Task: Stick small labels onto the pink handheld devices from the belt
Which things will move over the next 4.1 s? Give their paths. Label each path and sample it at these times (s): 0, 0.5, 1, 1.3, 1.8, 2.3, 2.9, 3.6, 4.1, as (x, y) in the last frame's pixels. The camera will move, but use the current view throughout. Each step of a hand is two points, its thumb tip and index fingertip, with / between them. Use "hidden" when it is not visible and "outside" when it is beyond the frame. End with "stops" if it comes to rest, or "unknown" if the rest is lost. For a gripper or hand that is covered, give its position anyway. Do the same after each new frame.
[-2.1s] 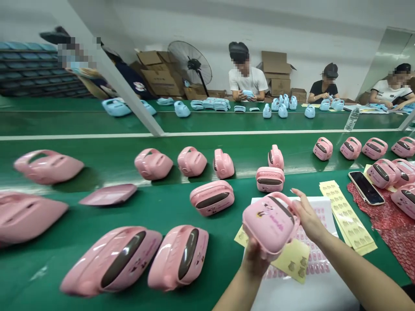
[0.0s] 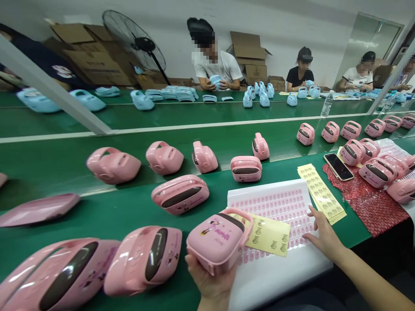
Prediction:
pink handheld device: (219, 240) (306, 217) (340, 185) (343, 184) stops
white sheet of pink labels: (279, 235) (279, 235) (279, 235) (279, 235) (280, 224) (282, 227) (281, 232) (279, 232) (279, 229)
left hand: (183, 254)/(205, 225) (276, 235)/(277, 212) (260, 207)/(255, 189) (264, 210)/(260, 190) (272, 213)/(265, 191) (278, 206)/(268, 200) (271, 206)/(267, 190) (252, 202)/(251, 194) (243, 199)/(238, 206)
right hand: (303, 233)/(306, 208) (329, 207)/(339, 188) (352, 180)/(363, 170) (328, 186)/(337, 172) (300, 197)/(307, 175) (301, 192)/(309, 175) (283, 194)/(280, 181) (282, 190)/(282, 182) (261, 199)/(255, 182)

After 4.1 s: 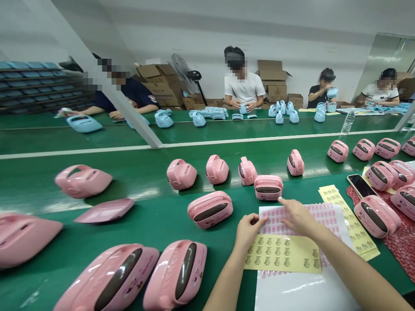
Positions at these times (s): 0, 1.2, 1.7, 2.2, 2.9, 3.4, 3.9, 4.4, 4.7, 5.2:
pink handheld device: (377, 216) (377, 216) (377, 216) (377, 216) (312, 240) (274, 235) (274, 231) (278, 233) (277, 234) (279, 237)
white sheet of pink labels: (305, 257) (302, 256) (305, 251) (309, 245) (322, 277) stops
small pink oval label: hidden hidden hidden hidden hidden hidden (299, 226) (293, 231) (291, 231) (292, 234)
left hand: (267, 217)/(262, 223) (261, 212)/(257, 219) (264, 210)/(261, 212) (261, 206)/(251, 203) (304, 273)/(306, 228) (253, 235)/(267, 221) (252, 233)/(269, 220) (261, 236)/(285, 224) (260, 237)/(280, 225) (261, 237)/(280, 228)
right hand: (284, 218)/(278, 200) (282, 213)/(282, 195) (288, 201)/(292, 198) (339, 192)/(343, 179) (327, 217)/(326, 201) (320, 203)/(311, 196) (302, 221)/(306, 211) (295, 227)/(301, 214) (297, 231)/(296, 225) (300, 244)/(290, 223)

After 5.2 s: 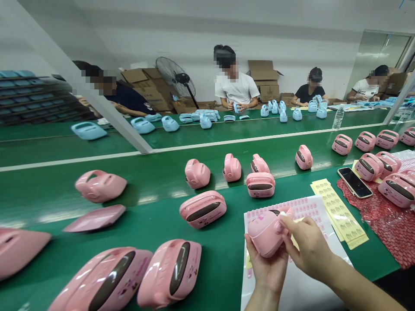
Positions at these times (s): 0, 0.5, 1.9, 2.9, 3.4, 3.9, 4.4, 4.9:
pink handheld device: (269, 231) (280, 238) (285, 253) (272, 245) (275, 241) (286, 237) (285, 236) (282, 237)
small pink oval label: (279, 226) (280, 224) (290, 245) hidden hidden hidden hidden hidden
small clear printed sticker: hidden hidden hidden (305, 240) (300, 234) (292, 238) stops
left hand: (251, 232)/(268, 222) (286, 268)/(268, 217) (292, 286)/(280, 234) (269, 239)/(267, 221) (265, 226)/(269, 218) (272, 224)/(274, 216) (270, 223)/(273, 217) (284, 232)/(272, 218)
right hand: (287, 235)/(277, 216) (297, 222)/(290, 200) (292, 220)/(296, 191) (310, 235)/(302, 229) (300, 231)/(299, 221) (294, 234)/(295, 224) (296, 235)/(298, 226) (299, 234)/(301, 225)

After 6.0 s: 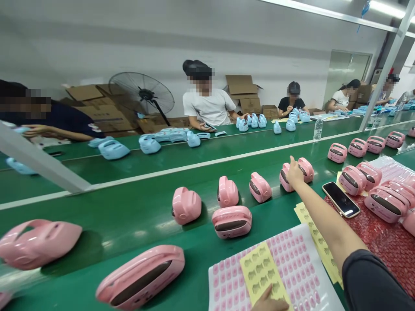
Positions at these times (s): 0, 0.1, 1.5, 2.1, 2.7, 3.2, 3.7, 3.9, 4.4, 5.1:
pink handheld device: (287, 177) (287, 179) (292, 191) stops
pink handheld device: (305, 169) (305, 169) (313, 184) outside (256, 302) (252, 310) outside outside outside outside
right hand: (289, 169)/(289, 157) (285, 170)/(287, 160) (321, 178)/(337, 158) (297, 283)/(295, 264) outside outside outside outside/(290, 305) (277, 304)/(272, 287) (279, 293)/(271, 287)

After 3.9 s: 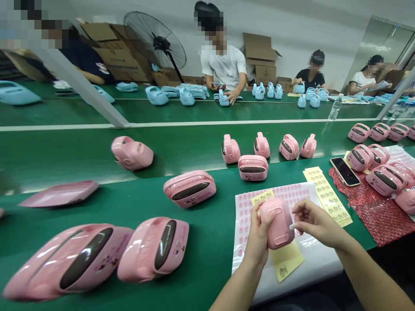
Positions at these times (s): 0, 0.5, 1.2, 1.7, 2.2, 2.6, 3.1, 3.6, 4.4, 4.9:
small clear printed sticker: (292, 227) (281, 219) (279, 219) (280, 220) (280, 223) (282, 222) (280, 221) (279, 220) (279, 219) (273, 219)
left hand: (272, 209)/(264, 202) (269, 205)/(267, 198) (269, 203)/(266, 197) (270, 204)/(266, 196) (272, 204)/(268, 199) (271, 203)/(268, 198) (271, 203)/(269, 198) (271, 203)/(268, 197) (283, 219)/(268, 199) (270, 209)/(261, 201)
right hand: (291, 227)/(294, 219) (284, 218)/(281, 208) (285, 213)/(280, 208) (284, 218)/(282, 221) (288, 224)/(283, 233) (289, 220)/(288, 226) (285, 217)/(286, 219) (283, 216)/(286, 218) (292, 206)/(283, 200) (303, 185)/(296, 177)

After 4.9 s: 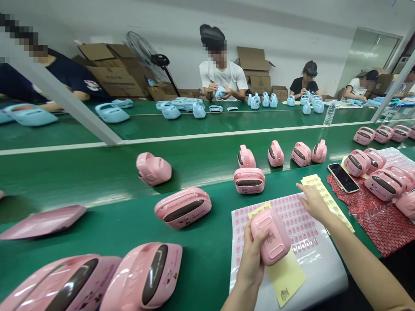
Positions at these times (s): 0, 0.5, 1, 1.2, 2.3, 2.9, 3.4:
pink handheld device: (270, 236) (249, 226) (250, 227) (250, 228) (276, 249) (275, 249) (276, 253)
small pink oval label: hidden (290, 205) (263, 225) (262, 226) (280, 239) (281, 240) (276, 244)
left hand: (268, 224)/(260, 215) (235, 222)/(245, 210) (235, 227)/(247, 208) (233, 228)/(247, 210) (278, 278)/(269, 222) (275, 276)/(263, 224) (274, 280)/(263, 229)
right hand: (302, 195)/(295, 187) (292, 203)/(295, 194) (265, 219)/(275, 206) (266, 220)/(274, 209) (279, 238)/(263, 209) (286, 238)/(263, 211) (272, 240)/(275, 198)

